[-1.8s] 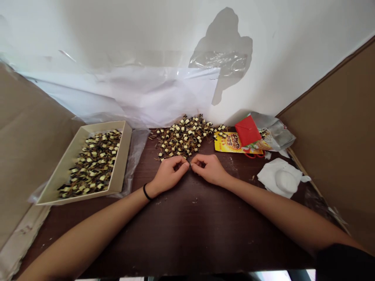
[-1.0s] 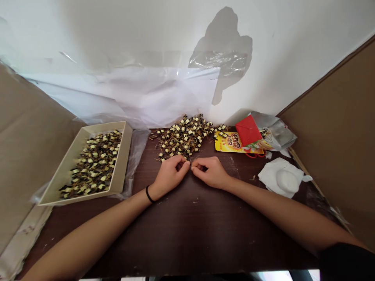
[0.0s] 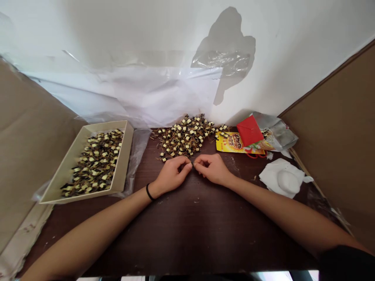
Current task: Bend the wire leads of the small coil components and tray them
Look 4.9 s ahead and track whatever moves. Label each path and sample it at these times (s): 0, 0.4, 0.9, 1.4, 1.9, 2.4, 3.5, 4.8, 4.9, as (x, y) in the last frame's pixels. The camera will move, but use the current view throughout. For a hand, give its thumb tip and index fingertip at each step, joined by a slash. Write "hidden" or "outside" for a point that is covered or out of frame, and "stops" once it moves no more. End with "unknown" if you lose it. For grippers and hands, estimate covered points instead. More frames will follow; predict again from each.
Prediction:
left hand: (191, 164)/(190, 170) (190, 163)/(190, 169) (187, 157)/(186, 167) (190, 161)/(188, 170) (190, 162)/(189, 170) (189, 161)/(186, 169) (188, 159)/(187, 166) (193, 165)/(192, 172) (193, 165)/(192, 173)
right hand: (195, 165)/(195, 170) (196, 165)/(196, 170) (194, 166)/(195, 171) (193, 163)/(192, 161) (193, 163)/(192, 165) (193, 163)/(193, 167) (194, 165)/(191, 170) (193, 165)/(195, 163) (193, 166)/(194, 163)

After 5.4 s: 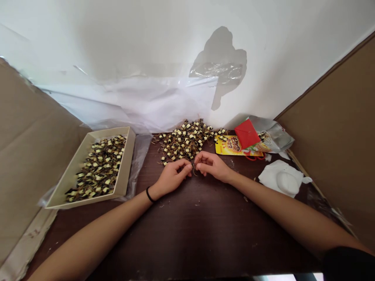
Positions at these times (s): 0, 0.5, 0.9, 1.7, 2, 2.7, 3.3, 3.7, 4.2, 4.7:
right hand: (195, 167)/(196, 164) (195, 167)/(196, 167) (195, 164)/(197, 166) (194, 167)/(195, 167) (193, 166)/(196, 169) (192, 163)/(196, 167) (193, 171)/(194, 169) (194, 165)/(194, 170) (194, 164)/(194, 167) (195, 172)/(195, 175)

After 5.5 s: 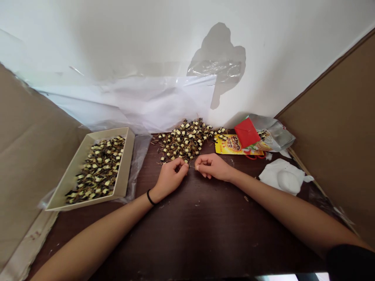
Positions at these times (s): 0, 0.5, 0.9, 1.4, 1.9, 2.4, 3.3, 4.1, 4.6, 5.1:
left hand: (187, 165)/(185, 174) (188, 165)/(187, 171) (189, 164)/(189, 173) (192, 168)/(192, 176) (192, 168)/(192, 177) (192, 170)/(195, 176) (192, 169)/(193, 177) (191, 170)/(191, 178) (187, 163)/(185, 172) (188, 163)/(186, 171)
right hand: (196, 168)/(197, 170) (193, 172)/(193, 178) (197, 162)/(195, 159) (192, 169)/(191, 162) (191, 170)/(191, 163) (190, 171)/(191, 164) (191, 168)/(190, 163) (190, 168)/(189, 164) (196, 168)/(196, 165) (191, 171)/(192, 172)

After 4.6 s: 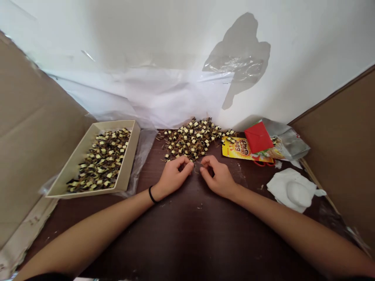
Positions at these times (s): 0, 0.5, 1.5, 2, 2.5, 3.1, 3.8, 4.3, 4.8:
left hand: (193, 163)/(190, 172) (193, 163)/(190, 170) (194, 166)/(192, 171) (194, 165)/(191, 173) (195, 166)/(192, 175) (197, 170)/(196, 176) (195, 166)/(192, 175) stops
right hand: (202, 169)/(201, 166) (196, 172)/(197, 173) (199, 169)/(197, 174) (200, 164)/(198, 169) (198, 167)/(198, 172) (201, 169)/(200, 175) (197, 169)/(197, 173) stops

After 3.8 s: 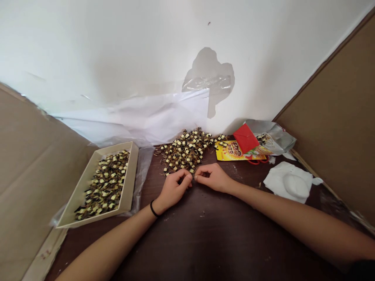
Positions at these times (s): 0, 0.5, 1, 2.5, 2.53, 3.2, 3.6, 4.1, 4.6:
right hand: (195, 177)/(195, 182) (197, 179)/(198, 183) (196, 177)/(196, 181) (197, 172)/(197, 176) (196, 172)/(197, 176) (197, 176)/(198, 180) (197, 178)/(197, 182) (201, 166)/(199, 168) (195, 173)/(194, 172)

